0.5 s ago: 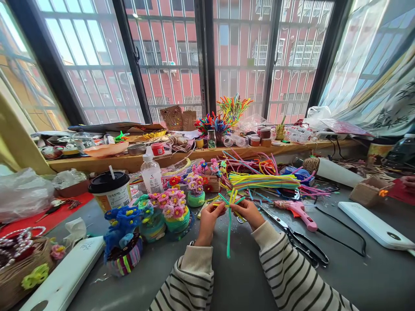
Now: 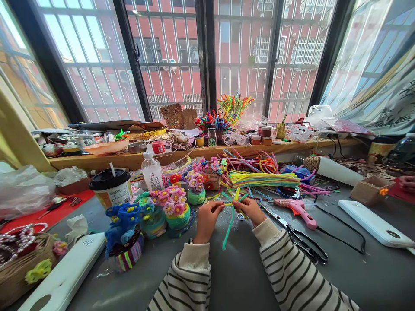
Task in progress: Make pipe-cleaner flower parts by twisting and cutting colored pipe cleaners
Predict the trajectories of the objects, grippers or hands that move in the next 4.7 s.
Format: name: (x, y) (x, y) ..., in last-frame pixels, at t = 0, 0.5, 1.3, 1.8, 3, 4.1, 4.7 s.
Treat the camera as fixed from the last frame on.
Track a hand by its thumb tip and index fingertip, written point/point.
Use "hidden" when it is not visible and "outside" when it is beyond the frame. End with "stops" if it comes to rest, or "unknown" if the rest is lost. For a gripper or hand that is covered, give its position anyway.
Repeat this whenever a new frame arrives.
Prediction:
yellow and green pipe-cleaner star: (233, 204) (237, 200) (234, 205) (227, 210) (233, 206) (235, 203) (237, 198)
left hand: (225, 207)/(226, 205) (230, 209)/(232, 209) (215, 202)/(219, 194) (223, 203)/(222, 203) (233, 214)/(232, 208) (237, 212)/(234, 214) (236, 212)/(235, 216)
right hand: (233, 202)/(234, 206) (237, 196)/(239, 203) (231, 204)/(235, 211) (225, 211)/(229, 216) (232, 202)/(233, 207) (234, 200)/(234, 206) (238, 196)/(239, 202)

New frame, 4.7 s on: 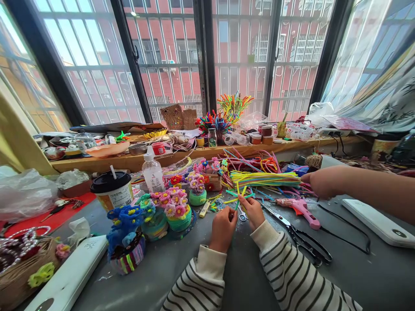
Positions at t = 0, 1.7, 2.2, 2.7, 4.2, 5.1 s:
yellow and green pipe-cleaner star: (239, 199) (247, 195) (246, 196) (243, 196) (226, 207) (225, 206)
right hand: (239, 196)/(241, 203) (245, 192)/(246, 198) (244, 193)/(245, 197) (242, 194)/(244, 201) (237, 202)/(234, 203) (233, 204)/(231, 197)

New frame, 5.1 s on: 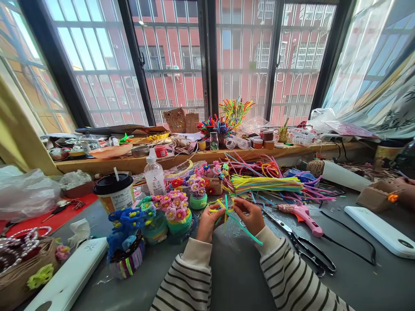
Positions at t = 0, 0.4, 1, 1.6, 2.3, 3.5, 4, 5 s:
left hand: (225, 209)/(219, 207) (225, 209)/(218, 206) (225, 209)/(220, 208) (226, 210)/(219, 205) (226, 209)/(227, 211) stops
right hand: (235, 208)/(233, 201) (236, 209)/(231, 206) (233, 213)/(227, 212) (232, 210)/(230, 209) (233, 210)/(232, 210) (233, 210)/(234, 214) (234, 210)/(233, 217) (233, 212)/(229, 211)

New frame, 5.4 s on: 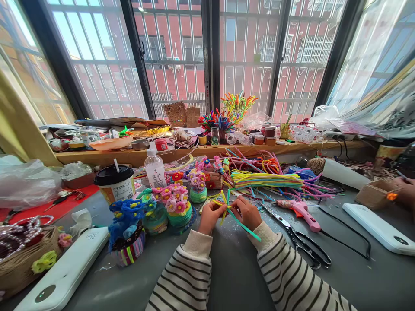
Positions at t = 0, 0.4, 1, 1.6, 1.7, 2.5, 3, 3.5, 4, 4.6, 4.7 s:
right hand: (232, 207)/(232, 209) (232, 210)/(234, 212) (233, 210)/(236, 217) (237, 206)/(233, 205) (235, 208)/(231, 206) (234, 210)/(235, 215) (233, 208)/(236, 214) (233, 208)/(231, 208) (233, 209)/(233, 212) (234, 205)/(233, 212) (236, 203)/(235, 209)

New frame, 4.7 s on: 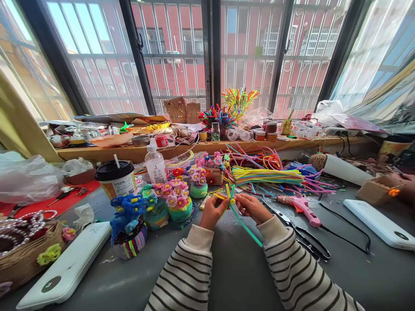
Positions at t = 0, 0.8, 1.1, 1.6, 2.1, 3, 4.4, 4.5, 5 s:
left hand: (230, 200)/(228, 201) (228, 198)/(226, 200) (230, 200)/(227, 202) (229, 198)/(227, 201) (230, 199)/(227, 202) (231, 202)/(231, 196) (224, 197)/(223, 201) (224, 197)/(224, 200) (222, 197)/(217, 195)

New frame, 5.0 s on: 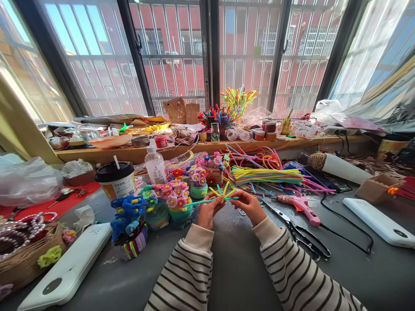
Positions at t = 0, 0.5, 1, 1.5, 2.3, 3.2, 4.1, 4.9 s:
right hand: (233, 202)/(232, 198) (231, 201)/(231, 198) (231, 204)/(228, 203) (232, 203)/(228, 200) (233, 205)/(229, 205) (229, 202)/(230, 208) (233, 198)/(234, 204) (229, 203)/(229, 206)

